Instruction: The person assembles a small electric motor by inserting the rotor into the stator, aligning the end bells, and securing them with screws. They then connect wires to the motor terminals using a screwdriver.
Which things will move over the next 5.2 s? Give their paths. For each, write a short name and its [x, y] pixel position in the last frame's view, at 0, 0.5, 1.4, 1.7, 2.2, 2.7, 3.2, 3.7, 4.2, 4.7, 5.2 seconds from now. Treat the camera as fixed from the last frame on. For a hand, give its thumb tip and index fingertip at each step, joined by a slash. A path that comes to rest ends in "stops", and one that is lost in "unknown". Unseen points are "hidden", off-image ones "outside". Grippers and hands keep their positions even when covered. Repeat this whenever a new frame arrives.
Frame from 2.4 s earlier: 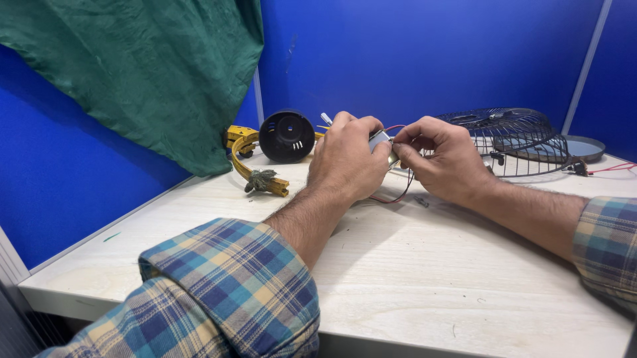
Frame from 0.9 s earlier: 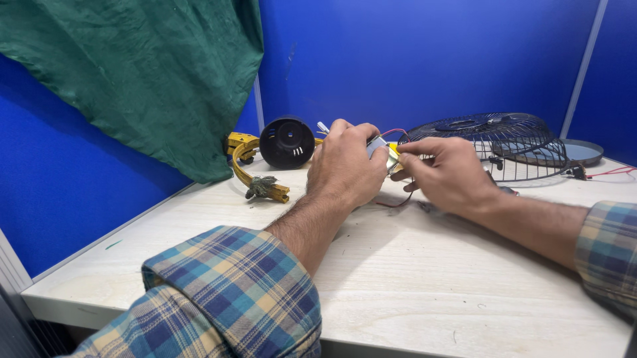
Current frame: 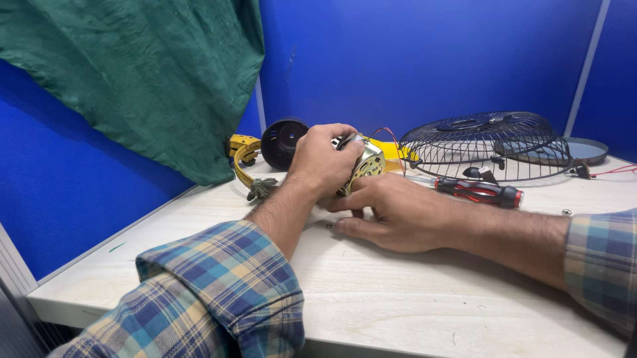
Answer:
metal electric motor: [360, 165] [362, 165] [359, 168] [358, 169] [374, 172] [372, 169] [365, 175] [373, 167] [375, 159] stops
small metal screw: [329, 226] [331, 220] [371, 226] [377, 166] [377, 139] [375, 140] [361, 153] hidden hidden hidden hidden
left hand: [360, 144]/[353, 132] [360, 143]/[355, 133] [361, 145]/[357, 136] [358, 144]/[357, 136] [377, 143]/[365, 133] [368, 140]/[364, 133] [360, 141]/[358, 141] [353, 151]/[352, 141] [373, 156]/[354, 137] [363, 153]/[352, 139] [364, 153]/[355, 139]
right hand: [341, 233]/[328, 215] [343, 223]/[329, 226] [379, 228]/[382, 226] [379, 168]/[382, 171] [384, 150]/[385, 151] [384, 146]/[384, 148] [370, 158]/[368, 155] [375, 152]/[371, 143] [379, 154]/[376, 150] [385, 148]/[382, 145] [384, 151]/[384, 150]

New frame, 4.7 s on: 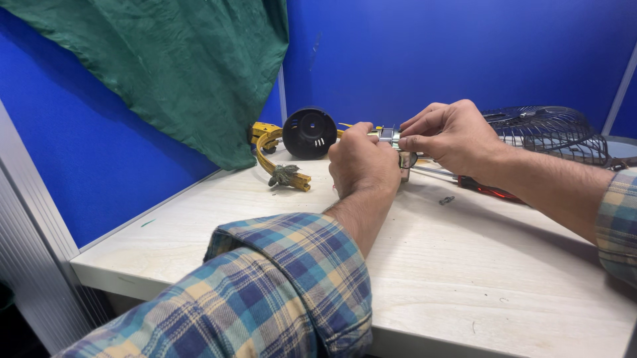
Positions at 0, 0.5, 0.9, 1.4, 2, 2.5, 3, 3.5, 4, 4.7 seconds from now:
red and black screwdriver: [480, 187] [480, 187] [480, 187] [480, 187] [512, 122] [502, 128] [498, 131] [496, 150] [493, 142] [490, 135]
left hand: [382, 146]/[371, 132] [383, 147]/[374, 133] [385, 148]/[375, 133] [383, 149]/[371, 135] [384, 148]/[388, 148] [384, 149]/[387, 150] [383, 148]/[386, 148] [384, 148]/[387, 149] [384, 147]/[385, 146] [379, 148]/[354, 108]
right hand: [404, 142]/[401, 140] [403, 146]/[403, 144] [401, 145]/[407, 140] [421, 138]/[415, 127] [548, 116]/[541, 113] [543, 120]/[535, 116] [538, 122]/[528, 120] [529, 133]/[516, 144] [529, 124]/[511, 130] [534, 119]/[521, 117]

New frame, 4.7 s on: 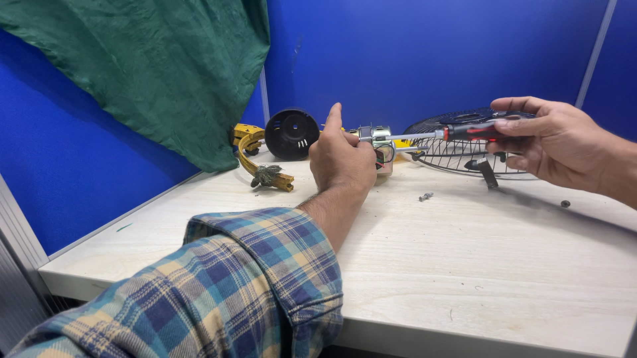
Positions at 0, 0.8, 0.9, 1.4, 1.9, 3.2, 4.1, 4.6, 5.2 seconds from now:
left hand: [360, 146]/[335, 108] [365, 148]/[337, 109] [366, 148]/[338, 108] [369, 148]/[341, 108] [370, 147]/[345, 109] [370, 143]/[359, 111] [373, 147]/[368, 112] [370, 145]/[367, 110] [371, 148]/[363, 115]
right hand: [506, 116]/[494, 114] [509, 116]/[501, 112] [511, 114]/[503, 117] [513, 117]/[498, 122] [511, 111]/[493, 115] [505, 130]/[495, 117] [502, 131]/[491, 138] [504, 143]/[489, 140] [505, 156]/[485, 143]

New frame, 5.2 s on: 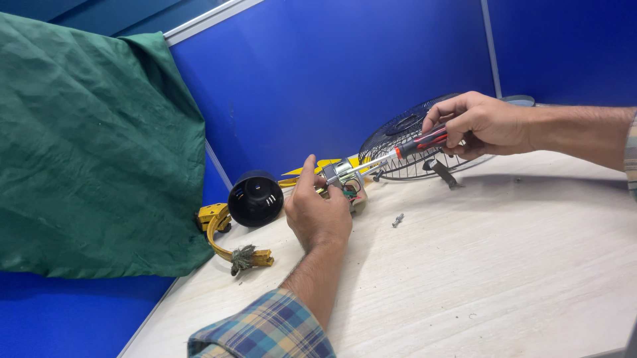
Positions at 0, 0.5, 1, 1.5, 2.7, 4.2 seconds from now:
metal electric motor: [344, 184] [330, 189] [333, 193] [337, 197] [335, 200] [330, 200]
red and black screwdriver: [414, 145] [382, 132] [400, 140] [409, 147] [398, 140] [405, 151]
left hand: [332, 188]/[311, 161] [314, 198]/[281, 173] [316, 195]/[288, 164] [322, 196]/[296, 165] [320, 204]/[301, 178] [313, 197]/[315, 193]
right hand: [451, 145]/[429, 139] [421, 119]/[400, 120] [419, 122]/[415, 125] [430, 123]/[425, 122] [421, 115]/[413, 109] [424, 122]/[408, 132]

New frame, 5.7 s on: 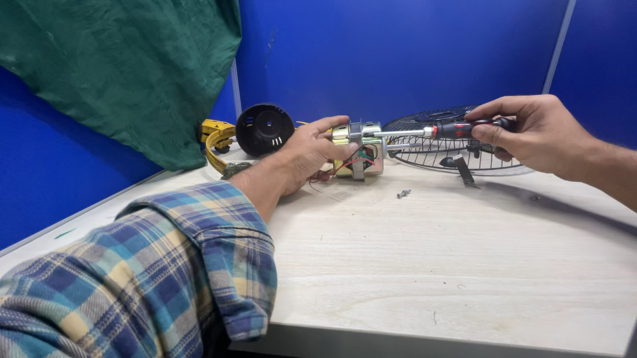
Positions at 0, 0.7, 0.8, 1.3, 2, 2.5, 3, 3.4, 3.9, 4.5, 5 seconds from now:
red and black screwdriver: [454, 131] [451, 130] [453, 136] [458, 132] [459, 146] [463, 143] [461, 145] [464, 174] [454, 172] [462, 189] [462, 189]
small metal screw: [403, 194] [403, 194] [403, 194] [403, 194] [403, 194] [403, 194] [403, 194] [403, 194] [403, 194] [409, 194] [421, 162]
left hand: [352, 152]/[343, 126] [363, 154]/[346, 127] [359, 154]/[344, 131] [370, 156]/[352, 129] [371, 157]/[352, 128] [375, 159]/[368, 117] [381, 159]/[361, 109] [351, 166]/[354, 111] [333, 144]/[329, 115] [401, 192]/[395, 191] [418, 158]/[418, 164]
right hand: [476, 134]/[470, 124] [470, 138]/[466, 129] [460, 136]/[462, 147] [458, 123]/[451, 121] [472, 144]/[458, 140] [467, 144]/[454, 130] [475, 141]/[467, 133] [474, 174]/[474, 168] [446, 174]/[452, 162] [445, 165]/[455, 159] [424, 159]/[433, 183]

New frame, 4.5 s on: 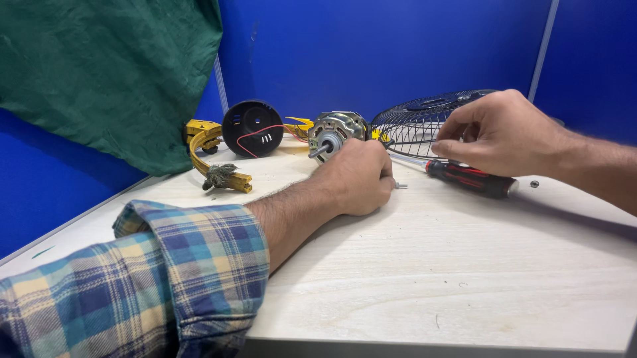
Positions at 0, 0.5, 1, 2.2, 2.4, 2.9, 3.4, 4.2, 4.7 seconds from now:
small metal screw: [400, 186] [412, 152] [408, 160] [416, 165] [412, 168] stops
left hand: [393, 184]/[386, 182] [409, 147]/[409, 153] [413, 134]/[404, 160] [413, 164]/[412, 165] [402, 173]/[405, 162] [405, 176]/[407, 162] [405, 174]/[405, 164] [409, 179]/[404, 171] [409, 179]/[405, 171]
right hand: [437, 153]/[446, 146] [415, 148]/[425, 173] [416, 152]/[412, 163] [418, 169]/[426, 171] stops

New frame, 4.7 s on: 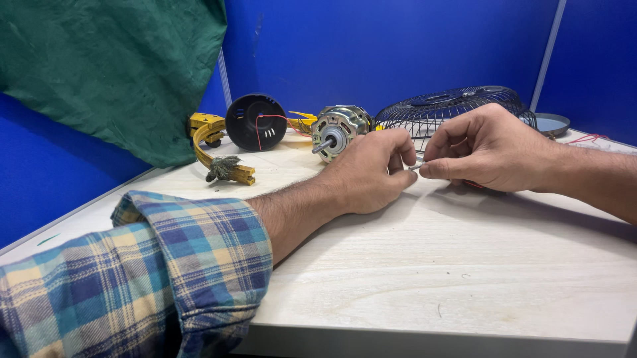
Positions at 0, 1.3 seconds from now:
left hand: [411, 176]/[407, 169] [410, 158]/[406, 164]
right hand: [421, 170]/[428, 168] [428, 155]/[431, 173]

